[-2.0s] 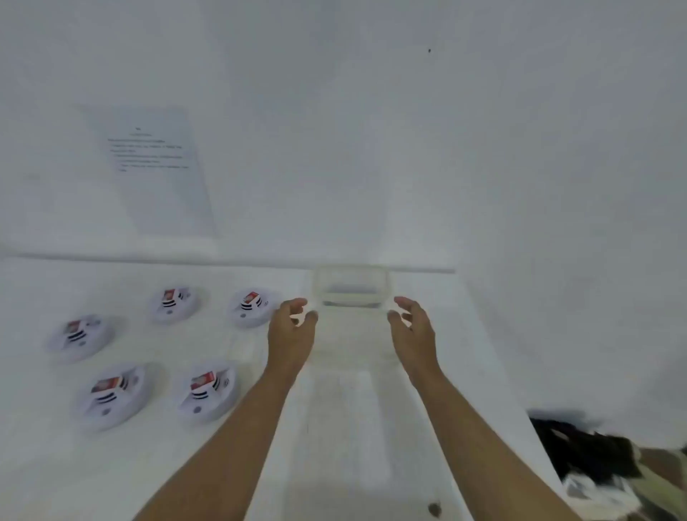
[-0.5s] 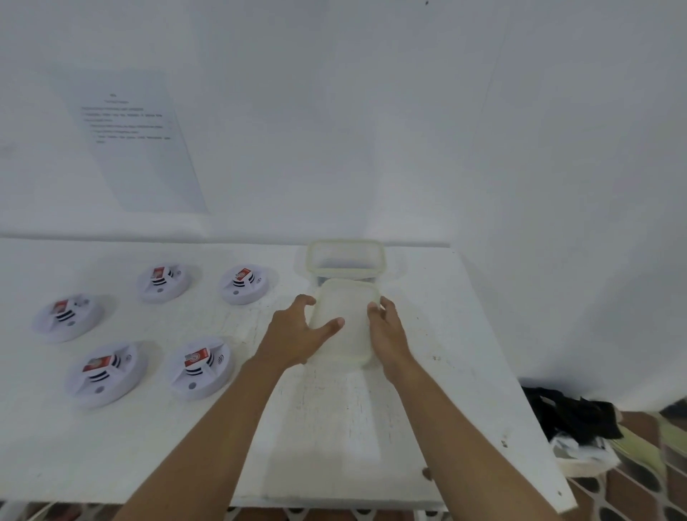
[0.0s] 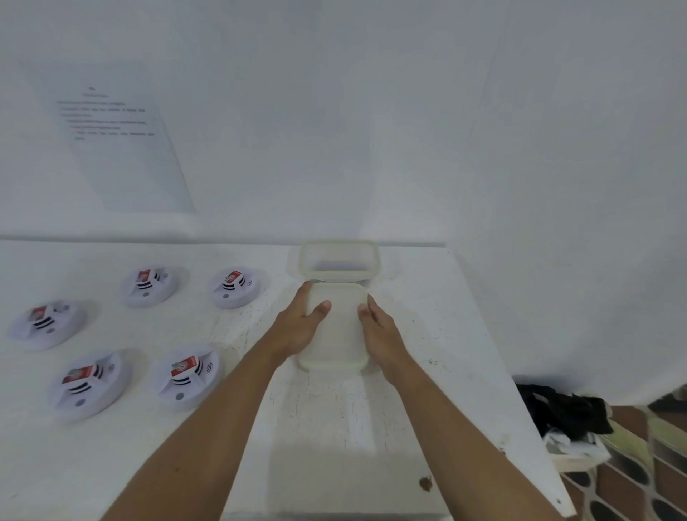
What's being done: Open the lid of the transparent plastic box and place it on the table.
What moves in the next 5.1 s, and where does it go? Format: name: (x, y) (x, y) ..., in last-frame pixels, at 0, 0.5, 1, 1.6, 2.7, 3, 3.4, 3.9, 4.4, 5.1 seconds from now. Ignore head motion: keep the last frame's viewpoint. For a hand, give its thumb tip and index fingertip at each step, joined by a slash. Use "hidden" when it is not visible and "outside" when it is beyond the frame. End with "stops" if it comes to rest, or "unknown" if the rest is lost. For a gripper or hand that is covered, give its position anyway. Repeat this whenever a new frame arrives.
clear plastic box: (335, 334) (332, 337) (335, 328) (335, 326) (336, 333) (335, 334) (334, 333) (334, 335) (341, 325) (337, 319)
left hand: (328, 297)/(315, 278) (317, 304)/(308, 278) (316, 302)/(281, 308) (309, 301)/(299, 287) (330, 300)/(307, 279) (328, 299)/(310, 278) (329, 301)/(310, 280) (323, 307)/(291, 295) (330, 296)/(293, 299) (273, 313)/(277, 309)
right hand: (362, 303)/(356, 293) (353, 303)/(341, 297) (362, 309)/(381, 294) (368, 299)/(371, 292) (367, 300)/(371, 288) (366, 301)/(370, 288) (365, 301)/(369, 288) (370, 305)/(370, 296) (381, 302)/(390, 294) (407, 324)/(401, 312)

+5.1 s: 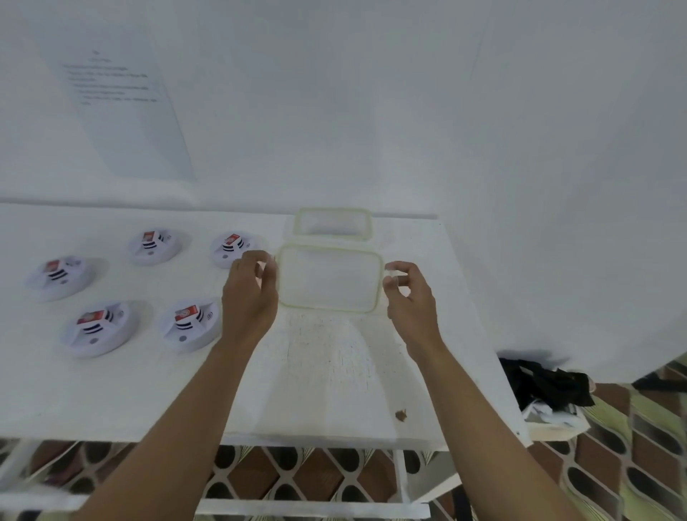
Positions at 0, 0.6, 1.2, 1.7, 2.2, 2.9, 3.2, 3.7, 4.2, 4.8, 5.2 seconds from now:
green-rimmed clear lid: (328, 278) (323, 351) stops
left hand: (267, 264)/(271, 261) (280, 334)/(271, 312) (280, 334)/(276, 322) (311, 263)/(311, 255) (307, 207)/(297, 193) (313, 208)/(309, 204) (326, 211)/(320, 198) (335, 209)/(306, 217) (326, 202)/(313, 201) (320, 205)/(312, 198) (323, 202)/(312, 192)
right hand: (390, 278)/(385, 267) (365, 350)/(367, 319) (365, 342)/(370, 318) (361, 276)/(358, 268) (353, 209)/(362, 197) (356, 209)/(365, 204) (355, 208)/(364, 200) (349, 209)/(364, 205) (351, 208)/(357, 195) (352, 208)/(357, 195) (346, 209)/(349, 199)

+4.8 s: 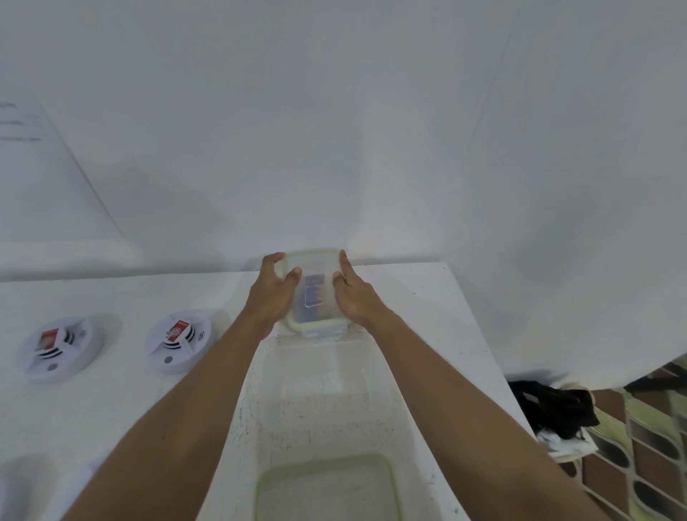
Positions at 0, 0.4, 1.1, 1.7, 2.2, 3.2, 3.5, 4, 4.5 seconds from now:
left hand: (297, 266)/(285, 254) (301, 262)/(285, 244) (304, 276)/(266, 262) (297, 272)/(292, 262) (313, 283)/(278, 277) (312, 265)/(296, 253) (309, 265)/(295, 253) (321, 264)/(300, 253) (300, 280)/(265, 315)
right hand: (341, 270)/(345, 249) (332, 272)/(334, 253) (348, 272)/(355, 263) (347, 272)/(349, 264) (358, 262)/(374, 250) (337, 270)/(355, 255) (337, 270)/(355, 255) (347, 271)/(357, 262) (360, 276)/(373, 289)

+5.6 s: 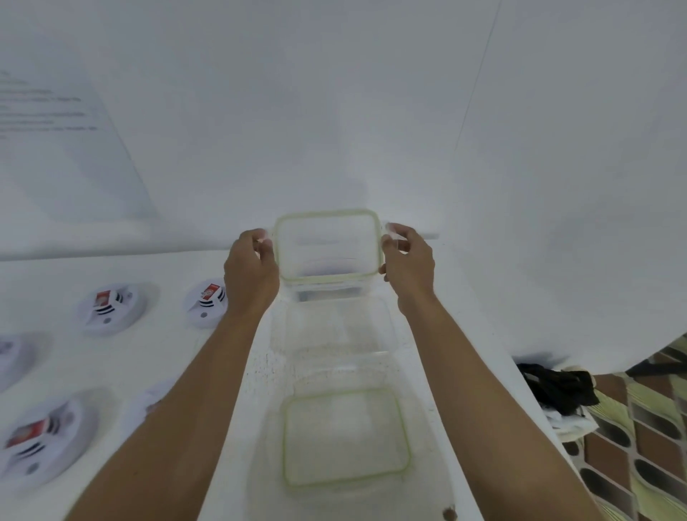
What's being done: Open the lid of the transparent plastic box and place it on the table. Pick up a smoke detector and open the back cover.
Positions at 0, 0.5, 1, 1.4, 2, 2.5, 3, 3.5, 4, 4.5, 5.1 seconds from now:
green-rimmed clear lid: (327, 246) (330, 323) (342, 425) (343, 425) (342, 432) stops
white round smoke detector: (150, 408) (150, 408) (150, 408) (150, 408) (150, 408) (173, 411) (209, 394) (202, 377) (211, 385) (207, 386) (207, 393)
white detector back cover: hidden hidden hidden hidden hidden hidden hidden (164, 391) (176, 398) (172, 399) (170, 405)
left hand: (260, 241)/(264, 236) (254, 301)/(258, 311) (282, 414)/(271, 387) (291, 425)/(272, 400) (269, 435)/(266, 406) (111, 484)/(105, 455) (120, 487)/(119, 452) (112, 438)/(127, 416) (135, 411)/(170, 411) (131, 404)/(142, 376) (146, 449)/(159, 386)
right hand: (390, 235)/(390, 225) (390, 310)/(387, 299) (390, 419)/(391, 374) (399, 417)/(397, 381) (373, 421)/(377, 377) (164, 462)/(174, 399) (178, 452)/(169, 370) (140, 439)/(190, 362) (157, 447)/(183, 359) (165, 457)/(171, 365) (173, 467)/(172, 370)

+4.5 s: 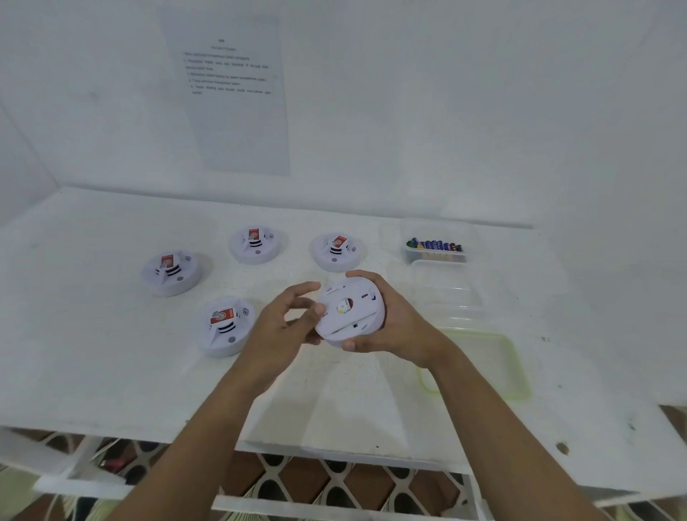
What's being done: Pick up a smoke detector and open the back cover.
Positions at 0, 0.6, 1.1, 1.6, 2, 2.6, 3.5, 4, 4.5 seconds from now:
white round smoke detector: (350, 312) (354, 316) (358, 307) (357, 310) (358, 310) (358, 313) (358, 318) (365, 316) (382, 304)
white detector back cover: (348, 307) (350, 310) (355, 303) (352, 304) (350, 304) (353, 308) (350, 312) (340, 320) (310, 327)
red battery: hidden hidden hidden hidden hidden hidden hidden (376, 306) (395, 295)
left hand: (321, 304)/(322, 287) (341, 335)/(340, 295) (350, 325)/(346, 287) (352, 328)/(348, 294) (351, 326)/(344, 294) (356, 331)/(349, 297) (346, 339)/(346, 295) (332, 348)/(338, 305) (312, 349)/(301, 314)
right hand: (345, 348)/(344, 283) (352, 356)/(346, 286) (354, 348)/(352, 280) (352, 355)/(350, 282) (349, 354)/(350, 279) (358, 344)/(356, 284) (358, 349)/(355, 286) (362, 345)/(363, 286) (374, 326)/(389, 276)

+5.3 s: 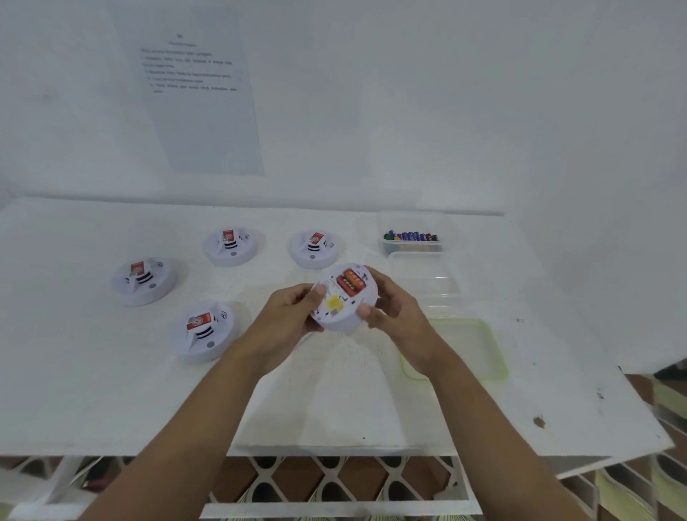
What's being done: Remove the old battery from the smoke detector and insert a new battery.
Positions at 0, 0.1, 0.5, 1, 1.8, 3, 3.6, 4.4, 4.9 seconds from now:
white round smoke detector: (345, 295) (340, 287) (355, 294) (404, 292) (448, 283) (474, 269) (487, 253) (487, 259) (500, 260)
red battery: (354, 279) (346, 268) (346, 278) (383, 289) (429, 281) (458, 258) (419, 284) hidden hidden
left hand: (322, 288)/(336, 295) (320, 286)/(327, 291) (342, 302)/(325, 297) (376, 288)/(392, 263) (420, 267)/(441, 263) (468, 253)/(459, 253) (424, 272)/(419, 270) (463, 271)/(473, 260) (486, 273)/(486, 269)
right hand: (353, 307)/(357, 271) (364, 290)/(362, 273) (379, 290)/(378, 275) (415, 269)/(398, 252) (446, 320)/(439, 254) (474, 302)/(463, 244) (485, 283)/(482, 231) (488, 291)/(483, 236) (504, 292)/(493, 235)

